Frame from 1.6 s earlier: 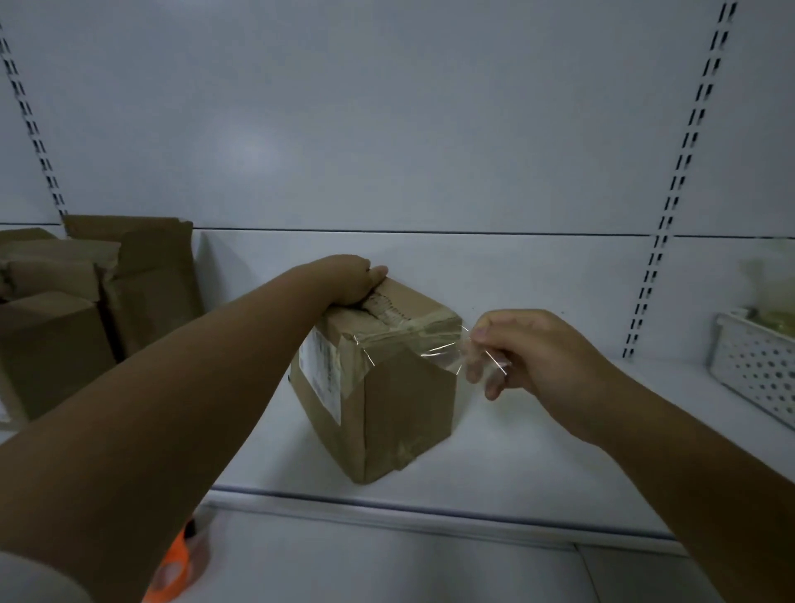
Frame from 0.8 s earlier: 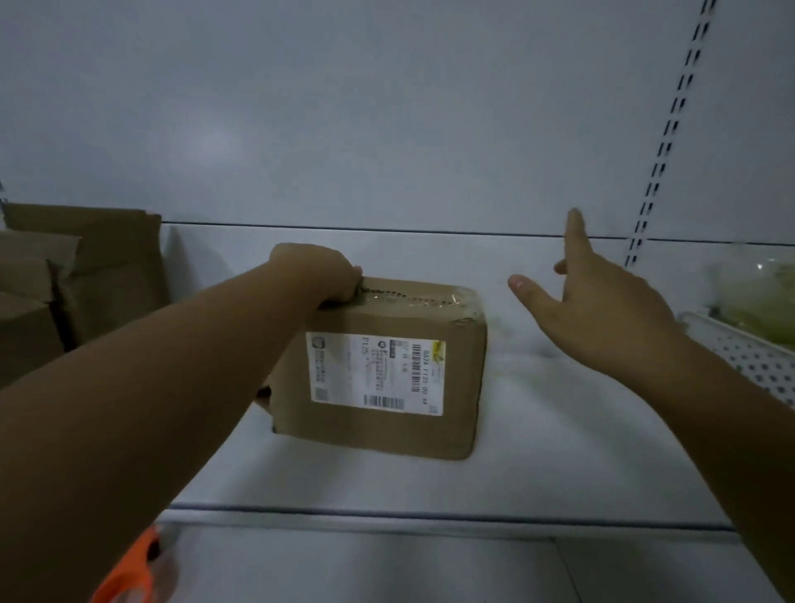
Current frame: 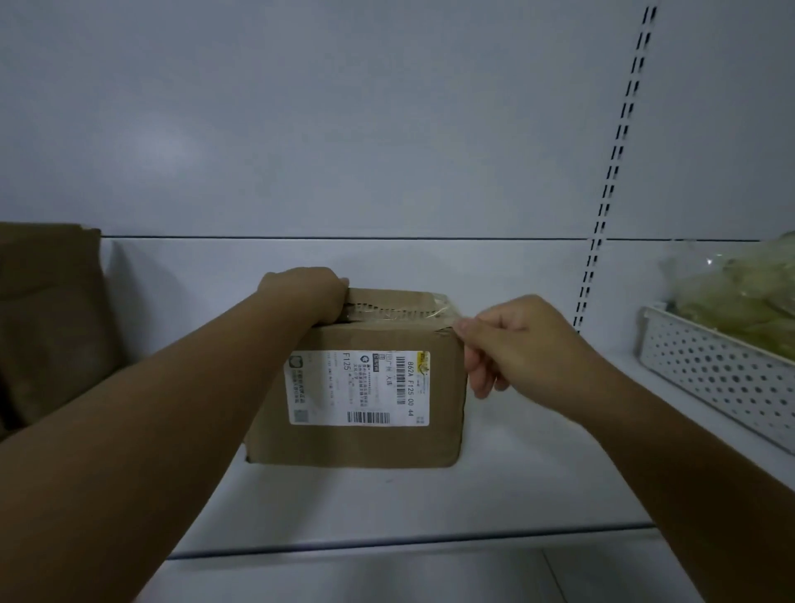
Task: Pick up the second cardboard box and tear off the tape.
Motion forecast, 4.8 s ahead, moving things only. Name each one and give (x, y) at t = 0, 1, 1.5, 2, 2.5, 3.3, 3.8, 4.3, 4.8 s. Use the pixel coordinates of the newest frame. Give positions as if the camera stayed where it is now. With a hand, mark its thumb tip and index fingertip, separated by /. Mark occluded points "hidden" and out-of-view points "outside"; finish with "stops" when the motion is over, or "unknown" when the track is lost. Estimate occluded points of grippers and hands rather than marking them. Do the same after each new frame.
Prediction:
brown cardboard box with white and yellow label: (358, 379) (356, 379) (356, 379) (356, 380) (392, 407) (395, 393) (401, 392) (396, 395) (429, 383)
strip of clear packing tape: (437, 313) (393, 311) (393, 311) (393, 311) (393, 311) (393, 311) (393, 311) (343, 331) (223, 336)
left hand: (338, 289)/(328, 286) (335, 287)/(328, 298) (337, 283)/(327, 296) (306, 220)/(329, 226) (319, 325)/(309, 298) (331, 374)/(307, 324) (335, 343)/(330, 316) (336, 326)/(330, 322) (347, 367)/(354, 321)
right hand: (454, 316)/(465, 367) (426, 349)/(428, 318) (409, 370)/(430, 326) (438, 337)/(430, 315) (391, 298)/(366, 298) (386, 321)/(377, 322) (375, 322)/(366, 316) (368, 322)/(359, 312) (439, 249)/(427, 256)

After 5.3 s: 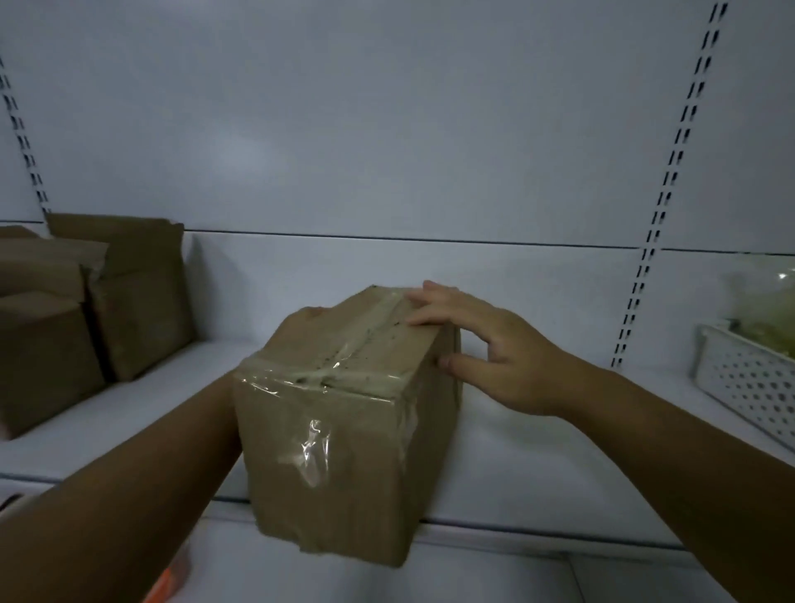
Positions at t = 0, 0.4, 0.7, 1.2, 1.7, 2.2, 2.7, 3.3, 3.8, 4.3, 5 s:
brown cardboard box with white and yellow label: (350, 423) (373, 351) (382, 367) (388, 383) (385, 376) (385, 362) (383, 365) (387, 372) (383, 374) (374, 376) (366, 369)
strip of clear packing tape: (325, 373) (325, 373) (325, 373) (284, 337) (267, 309) (317, 325) (350, 284) (375, 289) (391, 289) (388, 291) (388, 297)
left hand: (344, 330)/(346, 308) (237, 361)/(230, 346) (266, 363)/(269, 348) (257, 353)/(272, 367) (217, 292)/(209, 297) (334, 354)/(287, 298) (297, 267)/(341, 262) (361, 253)/(369, 249) (352, 356)/(350, 331) (349, 322)/(358, 328) (335, 324)/(305, 338)
right hand: (431, 357)/(400, 315) (377, 361)/(380, 327) (373, 333)/(378, 321) (329, 373)/(311, 308) (403, 375)/(347, 326) (322, 350)/(351, 336) (338, 335)/(363, 333) (339, 311)/(350, 290) (349, 297)/(342, 315) (341, 295)/(344, 290) (333, 309)/(345, 312)

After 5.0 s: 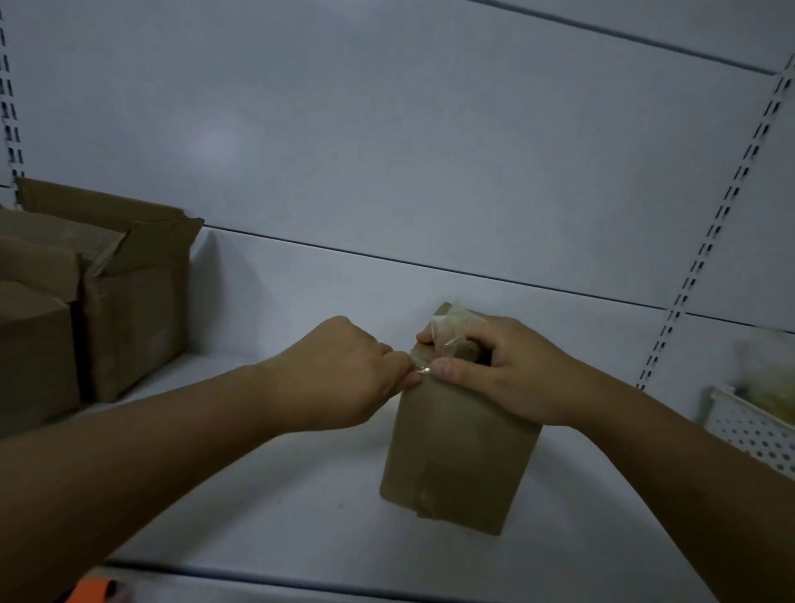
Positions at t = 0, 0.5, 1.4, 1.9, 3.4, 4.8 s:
brown cardboard box with white and yellow label: (460, 429) (435, 419) (404, 410) (420, 399) (488, 409) (478, 425)
strip of clear packing tape: (447, 336) (440, 346) (442, 352) (442, 353) (447, 317) (556, 320)
left hand: (416, 369)/(371, 380) (423, 389)/(400, 388) (400, 392)/(398, 415) (405, 385)/(392, 414) (432, 315)/(439, 315) (414, 308)/(440, 318)
right hand: (433, 357)/(422, 355) (433, 348)/(427, 359) (428, 350)/(413, 359) (433, 353)/(422, 364) (444, 319)/(437, 345) (586, 280)/(579, 283)

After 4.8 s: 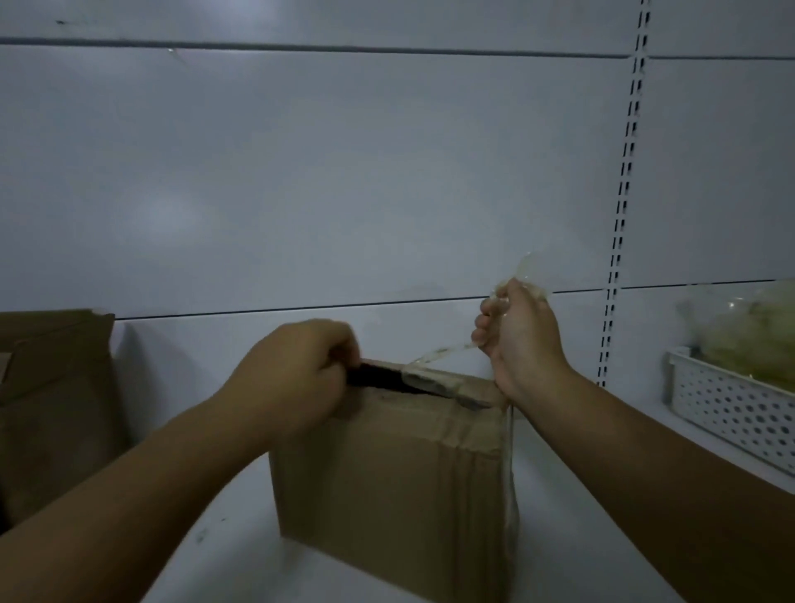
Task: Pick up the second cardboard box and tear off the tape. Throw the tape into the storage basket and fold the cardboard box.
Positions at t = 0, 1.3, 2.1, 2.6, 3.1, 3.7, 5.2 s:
brown cardboard box with white and yellow label: (397, 479) (385, 481) (401, 476) hidden hidden hidden (417, 487)
strip of clear packing tape: (484, 333) (562, 489) (706, 451) outside outside outside hidden
left hand: (333, 359)/(359, 364) (405, 350)/(387, 371) (467, 282)/(463, 286) outside outside/(752, 289) outside (382, 379)/(399, 389)
right hand: (503, 286)/(494, 293) (578, 527)/(626, 570) (768, 491)/outside outside outside outside (445, 415)/(411, 383)

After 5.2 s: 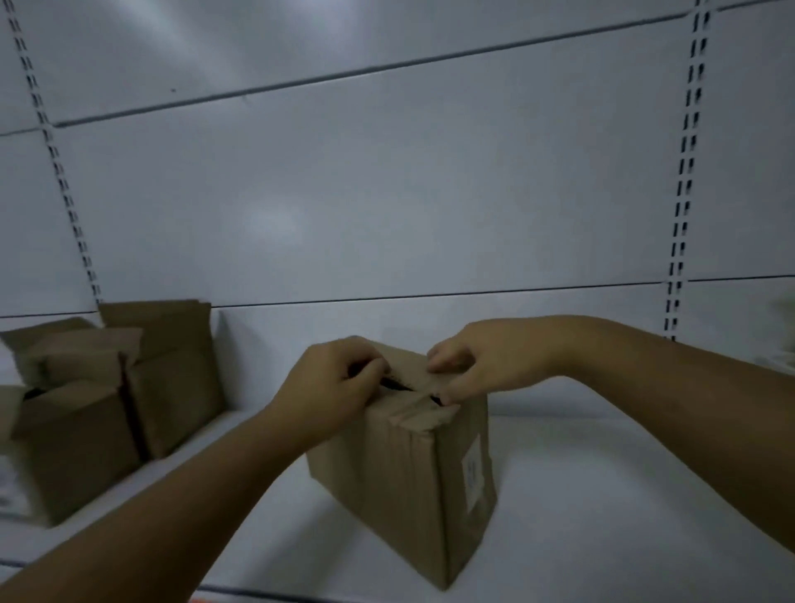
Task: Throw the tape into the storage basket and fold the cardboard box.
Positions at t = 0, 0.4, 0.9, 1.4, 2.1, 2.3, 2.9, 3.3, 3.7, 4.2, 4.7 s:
brown cardboard box with white and yellow label: (407, 458) (391, 450) (400, 467) (404, 466) (387, 536) (443, 532) (461, 499) outside hidden outside outside
left hand: (382, 361)/(397, 371) (370, 367)/(409, 358) (404, 532)/(425, 466) (359, 471)/(372, 421) (333, 463)/(353, 446) (364, 530)/(396, 474) (363, 454)/(357, 412) (656, 465)/(678, 466) unknown
right hand: (429, 396)/(416, 368) (413, 348)/(443, 364) (403, 371)/(449, 413) (418, 357)/(452, 413) (380, 548)/(363, 523) (447, 526)/(440, 493) (553, 472)/(578, 451) outside unknown

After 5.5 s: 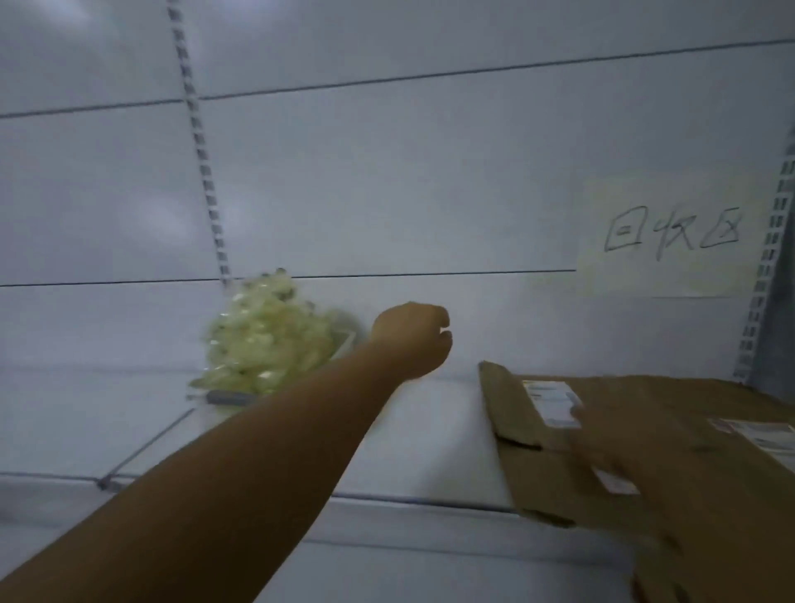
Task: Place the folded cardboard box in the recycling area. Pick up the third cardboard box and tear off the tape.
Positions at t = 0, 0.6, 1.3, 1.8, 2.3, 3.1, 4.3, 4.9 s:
left hand: (449, 324)/(446, 317) outside outside outside outside outside outside outside
right hand: (561, 417)/(565, 401) outside outside outside outside outside outside outside

